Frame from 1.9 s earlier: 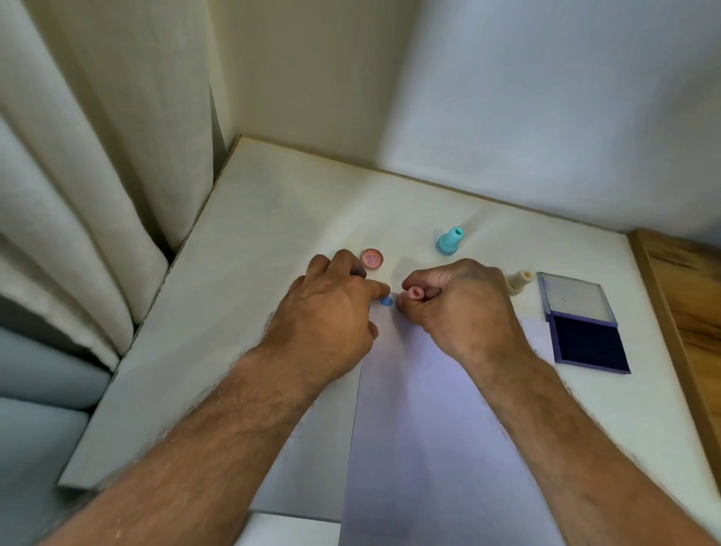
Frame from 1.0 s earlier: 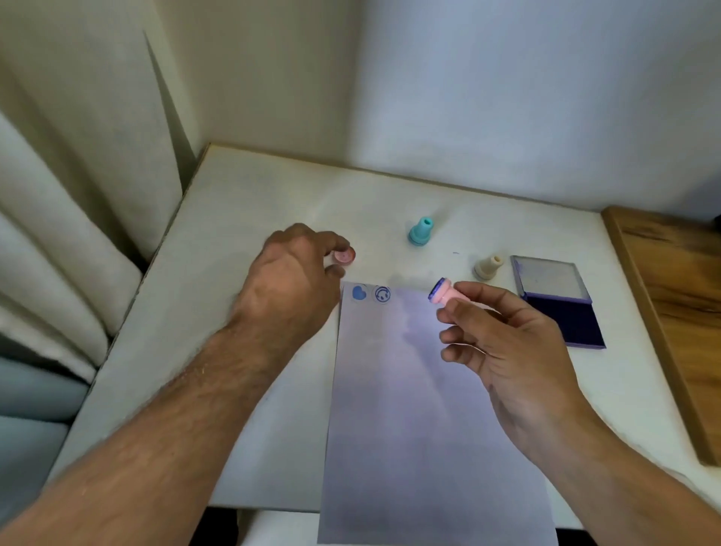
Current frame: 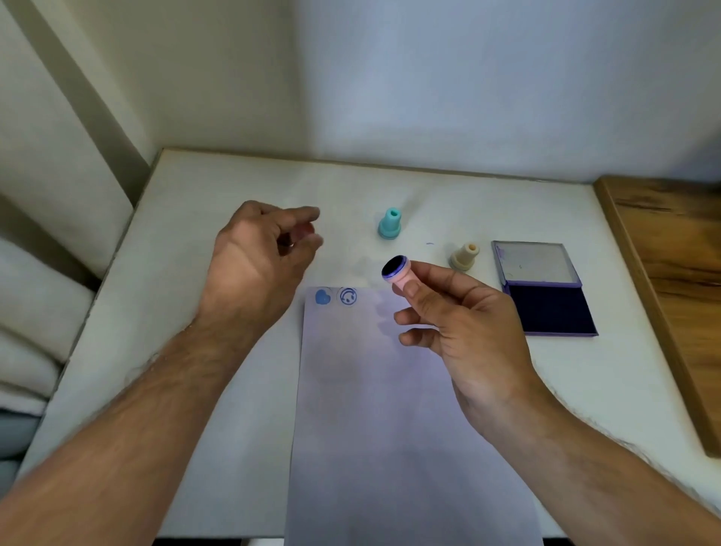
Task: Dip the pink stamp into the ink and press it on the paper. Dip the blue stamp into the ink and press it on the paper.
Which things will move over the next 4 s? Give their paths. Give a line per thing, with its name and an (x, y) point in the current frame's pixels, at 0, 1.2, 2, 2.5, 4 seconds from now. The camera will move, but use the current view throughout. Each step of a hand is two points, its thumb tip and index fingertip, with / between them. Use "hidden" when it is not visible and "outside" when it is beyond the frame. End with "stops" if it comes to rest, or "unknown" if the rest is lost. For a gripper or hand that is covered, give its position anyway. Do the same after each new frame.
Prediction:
pink stamp: (400, 272) (402, 267) (408, 257) (434, 249) hidden
pink stamp cap: (297, 234) (384, 262) (395, 250) (427, 257) hidden
blue stamp: (390, 222) (390, 222) (390, 222) (390, 222) (418, 270)
blue stamp cap: (388, 231) (388, 231) (388, 231) (388, 231) (406, 264)
left hand: (316, 230)/(318, 206) (380, 267)/(390, 243) (374, 239)/(373, 217) (343, 222)/(349, 209) (422, 306)/(428, 251)
right hand: (403, 278)/(399, 267) (399, 276)/(404, 250) (422, 253)/(407, 258) (434, 240)/(435, 193) (447, 254)/(416, 279)

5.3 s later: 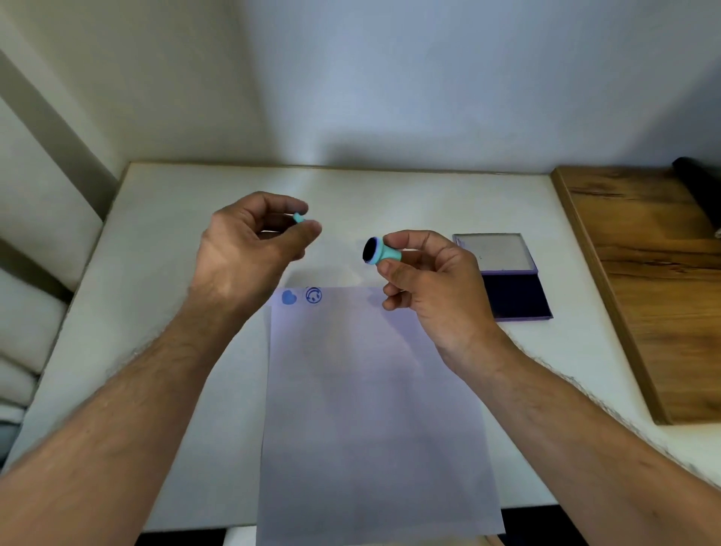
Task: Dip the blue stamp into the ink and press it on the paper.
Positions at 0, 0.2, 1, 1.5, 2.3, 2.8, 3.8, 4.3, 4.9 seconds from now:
blue stamp: (380, 252) (377, 255) (374, 258) (381, 254) (495, 294) (492, 293) (380, 270) (336, 281) (338, 286)
blue stamp cap: (299, 218) (295, 239) (303, 257) stops
left hand: (316, 223)/(308, 210) (309, 238)/(295, 221) (310, 255)/(304, 235) (336, 247)/(345, 219) (380, 277)/(391, 250) (320, 253)/(360, 230) (295, 292)/(297, 260) (300, 321)/(303, 276) (303, 318)/(306, 278)
right hand: (381, 265)/(381, 241) (379, 268)/(379, 244) (378, 274)/(376, 248) (383, 271)/(378, 247) (489, 283)/(498, 269) (492, 289)/(498, 270) (385, 258)/(382, 242) (338, 271)/(341, 259) (330, 285)/(332, 260)

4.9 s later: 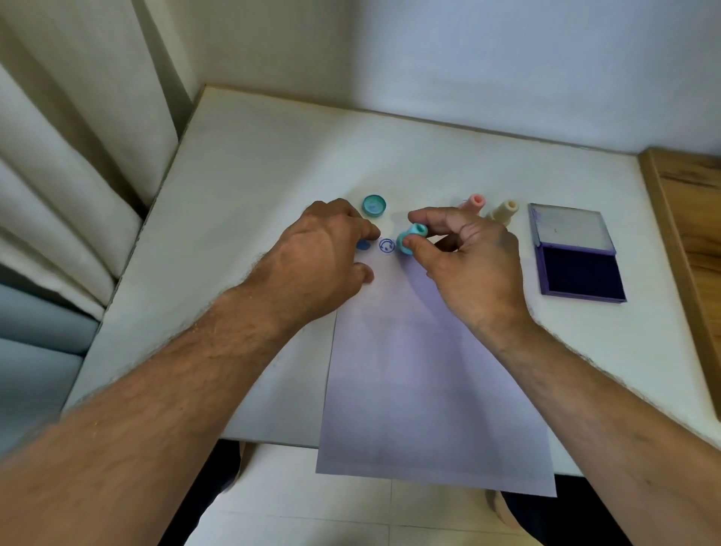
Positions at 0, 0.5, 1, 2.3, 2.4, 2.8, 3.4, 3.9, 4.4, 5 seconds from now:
blue stamp: (411, 236) (405, 244) (402, 248) (468, 192) (471, 192) (469, 187) (446, 191) (451, 187) (451, 191) (454, 193)
blue stamp cap: (373, 205) (373, 205) (373, 205) (373, 205) (380, 205) (371, 208) (403, 166) (421, 170) (440, 174) (436, 187)
left hand: (371, 265)/(376, 225) (371, 264)/(377, 224) (372, 264)/(376, 225) (370, 197)/(384, 175) (367, 205)/(386, 181) (367, 214)/(381, 192) (399, 168)/(425, 146) (432, 168)/(423, 178) (428, 177)/(446, 174) (433, 189)/(442, 172)
right hand: (407, 233)/(411, 209) (399, 243)/(404, 216) (404, 243)/(405, 223) (487, 189)/(483, 178) (487, 197)/(486, 178) (483, 196)/(485, 177) (456, 202)/(462, 182) stops

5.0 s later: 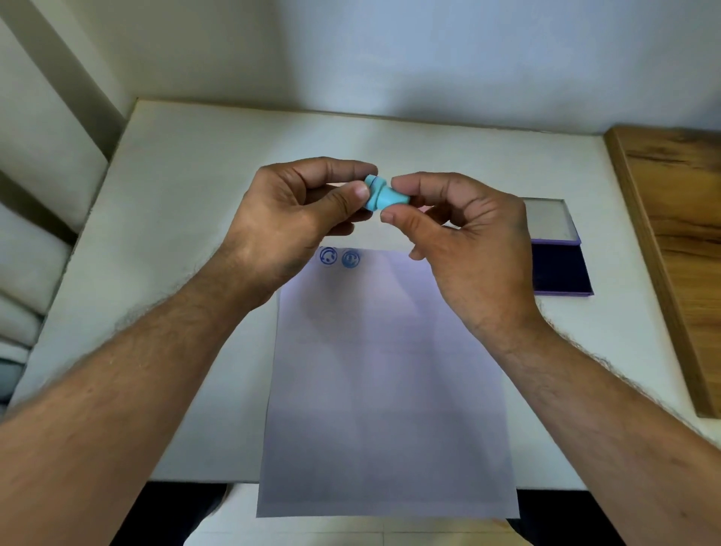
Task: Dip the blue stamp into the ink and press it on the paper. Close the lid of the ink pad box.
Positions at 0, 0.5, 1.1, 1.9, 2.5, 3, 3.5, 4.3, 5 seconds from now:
blue stamp: (388, 196) (379, 204) (378, 197) (388, 192) (406, 177) (369, 213) stops
blue stamp cap: (371, 190) (371, 185) (360, 190) (370, 187) (392, 181) (365, 216) (371, 222) stops
left hand: (364, 193)/(375, 173) (362, 199)/(379, 177) (353, 186)/(359, 180) (362, 207)/(366, 162) (330, 182)/(335, 159) (323, 182)/(332, 160) (328, 184)/(340, 165) (498, 233)/(509, 212) (533, 233)/(521, 196)
right hand: (388, 206)/(396, 181) (389, 219)/(385, 171) (392, 209)/(382, 181) (409, 177)/(379, 189) (408, 177)/(421, 152) (375, 209)/(374, 197) (380, 203)/(377, 177) (545, 256)/(572, 212) (530, 301)/(593, 230)

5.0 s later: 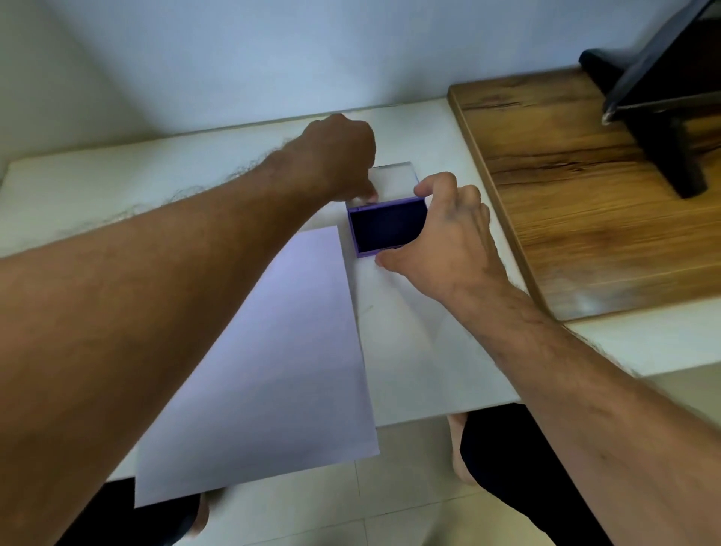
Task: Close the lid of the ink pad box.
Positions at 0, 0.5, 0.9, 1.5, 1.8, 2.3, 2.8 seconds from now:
ink pad box with hinged lid: (385, 208) (389, 204) (392, 202) (398, 226) (395, 224) stops
left hand: (380, 198)/(366, 167) (385, 180)/(378, 159) (379, 153)/(401, 147) (399, 253)/(404, 226) (402, 257)/(384, 213) (395, 239)/(389, 201) (374, 225)/(386, 190)
right hand: (380, 259)/(420, 183) (387, 248)/(428, 176) (385, 248)/(453, 140) (378, 248)/(402, 228) (415, 243)/(412, 208) (419, 233)/(411, 207) (423, 220)/(417, 195)

